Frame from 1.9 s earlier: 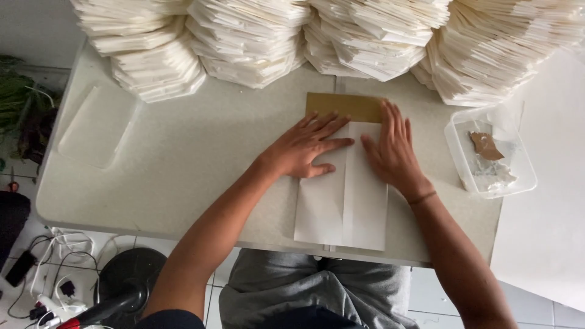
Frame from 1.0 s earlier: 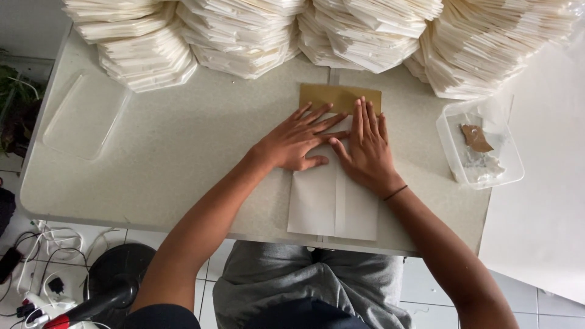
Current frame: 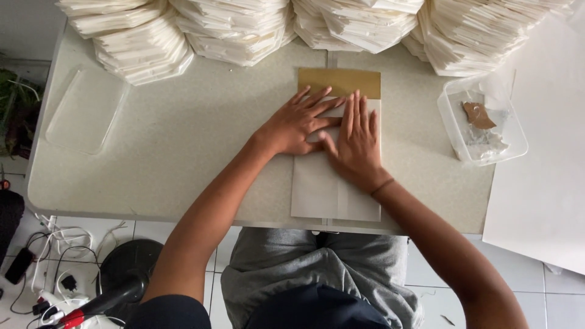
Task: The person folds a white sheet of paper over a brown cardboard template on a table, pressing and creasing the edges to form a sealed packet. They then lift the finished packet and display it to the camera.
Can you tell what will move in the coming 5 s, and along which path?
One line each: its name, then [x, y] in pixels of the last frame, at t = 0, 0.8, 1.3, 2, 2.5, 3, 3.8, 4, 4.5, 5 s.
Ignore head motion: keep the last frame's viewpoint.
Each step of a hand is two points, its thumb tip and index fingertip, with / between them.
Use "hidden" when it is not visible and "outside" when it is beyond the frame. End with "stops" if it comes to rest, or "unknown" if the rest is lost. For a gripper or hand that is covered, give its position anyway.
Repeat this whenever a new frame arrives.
right hand: [318, 135]/[349, 98] [350, 140]/[374, 98] [342, 120]/[369, 84] [348, 277]/[354, 216] [346, 175]/[373, 133] [342, 125]/[374, 88] [358, 271]/[379, 210] [358, 286]/[380, 224] [366, 246]/[397, 190] [353, 256]/[383, 198]

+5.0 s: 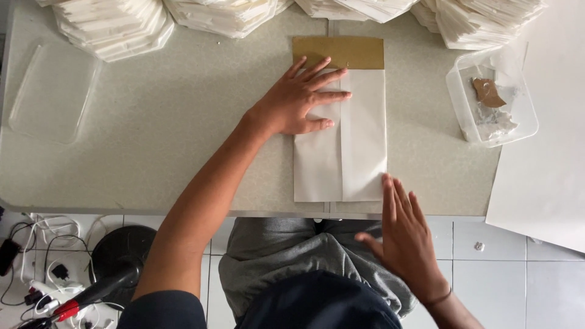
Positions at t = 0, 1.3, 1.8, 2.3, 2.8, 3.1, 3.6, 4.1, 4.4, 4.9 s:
right hand: [355, 241]/[386, 180] [356, 259]/[391, 201] [358, 210]/[397, 158] [349, 260]/[390, 202] [362, 220]/[407, 169] [351, 215]/[394, 165] [367, 246]/[408, 198] [352, 228]/[390, 182] [298, 228]/[313, 175] [270, 230]/[287, 174]

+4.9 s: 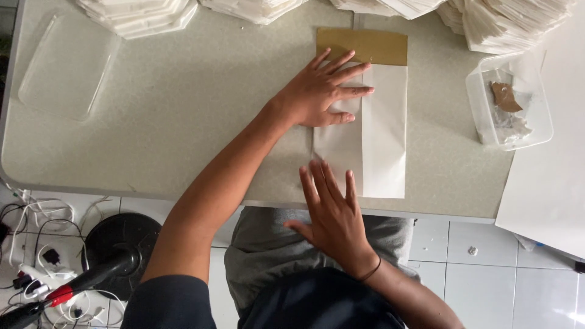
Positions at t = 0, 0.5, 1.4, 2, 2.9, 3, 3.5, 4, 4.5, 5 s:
left hand: [352, 119]/[373, 91] [353, 119]/[373, 92] [356, 123]/[373, 90] [354, 142]/[370, 90] [344, 189]/[360, 140] [334, 215]/[362, 172] [308, 167]/[326, 139] [297, 213]/[318, 187] [350, 188]/[370, 149] [301, 253]/[332, 210]
right hand: [280, 224]/[303, 169] [286, 235]/[308, 181] [376, 172]/[396, 133] [365, 128]/[382, 84] [355, 125]/[374, 84] [357, 124]/[373, 83] [358, 122]/[373, 82] [358, 119]/[372, 78] [359, 122]/[377, 76] [363, 120]/[379, 78]

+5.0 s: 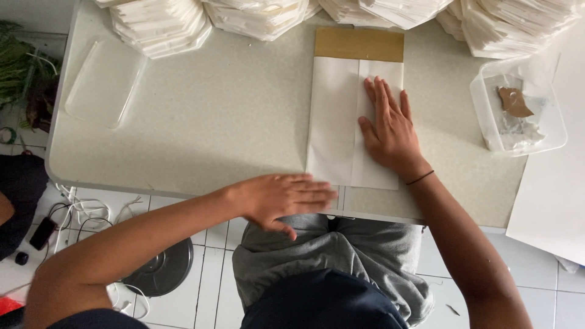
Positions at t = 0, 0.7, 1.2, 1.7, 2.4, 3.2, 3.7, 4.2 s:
white paper sheet: [356, 122] [356, 123] [357, 122] [356, 123] [353, 121] [378, 124] stops
left hand: [296, 245]/[329, 207] [304, 206]/[331, 177] [327, 149]/[342, 117] [355, 123]/[367, 87] [350, 117]/[360, 76] stops
right hand: [361, 121]/[375, 80] [360, 121]/[376, 80] [360, 120]/[380, 77] [361, 119]/[394, 72] [357, 187]/[376, 137] [475, 175]/[561, 165] [493, 157]/[527, 138] [496, 153]/[518, 148]

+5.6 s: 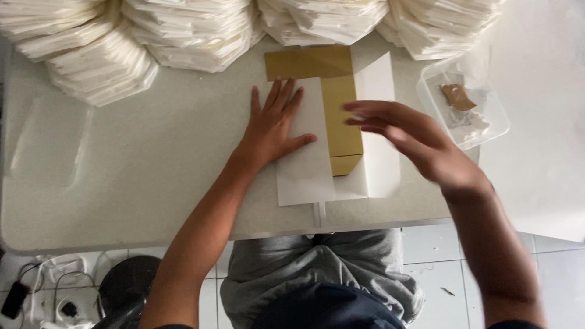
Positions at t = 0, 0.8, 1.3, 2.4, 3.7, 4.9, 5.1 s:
right hand: [386, 130]/[354, 111] [326, 80]/[312, 75] [325, 85]/[311, 83] [336, 85]/[317, 91] [331, 100]/[311, 82] [321, 93]/[310, 81] [322, 98]/[319, 91]

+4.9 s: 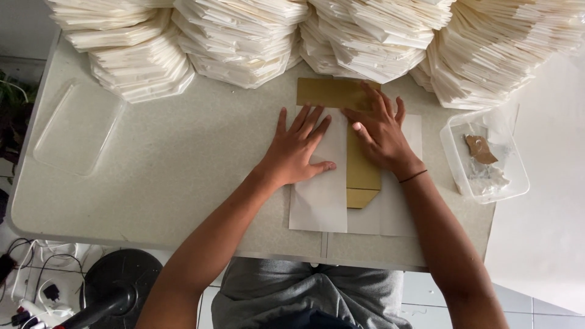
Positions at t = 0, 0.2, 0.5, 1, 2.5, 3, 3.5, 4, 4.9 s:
left hand: [335, 167]/[329, 119] [337, 167]/[330, 119] [336, 167]/[330, 118] [337, 168]/[330, 119] [332, 157]/[330, 121] [333, 157]/[331, 121] [334, 156]/[333, 119] [331, 151]/[334, 120] [327, 148]/[333, 120]
right hand: [353, 126]/[342, 112] [354, 131]/[350, 123] [348, 137]/[343, 124] [348, 141]/[343, 123] [476, 205]/[498, 171] [471, 203]/[477, 183] [486, 201]/[493, 179] [434, 161]/[382, 159] [368, 177]/[348, 165]

